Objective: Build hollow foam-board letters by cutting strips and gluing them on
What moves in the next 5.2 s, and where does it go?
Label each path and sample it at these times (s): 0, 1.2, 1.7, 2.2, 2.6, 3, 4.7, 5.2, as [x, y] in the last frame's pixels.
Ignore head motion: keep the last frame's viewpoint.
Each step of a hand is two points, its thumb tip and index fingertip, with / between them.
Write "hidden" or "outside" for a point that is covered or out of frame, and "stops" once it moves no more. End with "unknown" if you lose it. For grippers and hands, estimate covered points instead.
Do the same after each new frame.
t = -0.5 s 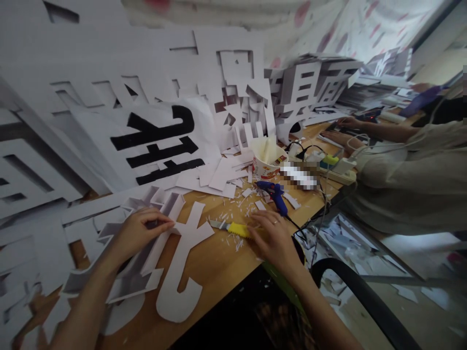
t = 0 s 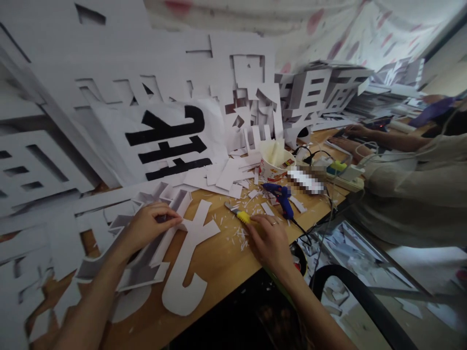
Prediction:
yellow utility knife: [246, 219] [254, 223] stops
left hand: [182, 217]/[179, 220] [177, 210]/[179, 208] [174, 212]/[178, 210] [172, 213]/[179, 209] [172, 214]/[178, 210] [172, 214]/[178, 209] [180, 216]/[179, 213] [180, 215]/[179, 213]
right hand: [250, 223]/[249, 221] [183, 226]/[180, 228] [180, 227]/[173, 224] [180, 226]/[175, 229] stops

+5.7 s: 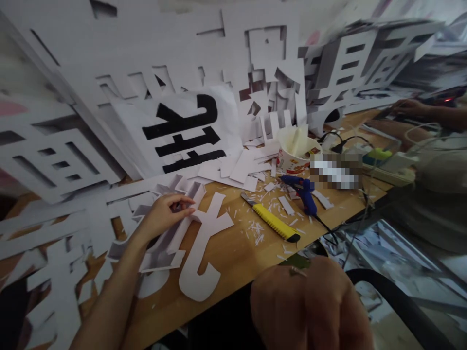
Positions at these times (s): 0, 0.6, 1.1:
left hand: [194, 208]/[193, 204] [192, 202]/[194, 204] [186, 197]/[192, 199]
right hand: outside/[281, 331] [236, 239]/[238, 244] [242, 228]/[249, 251]

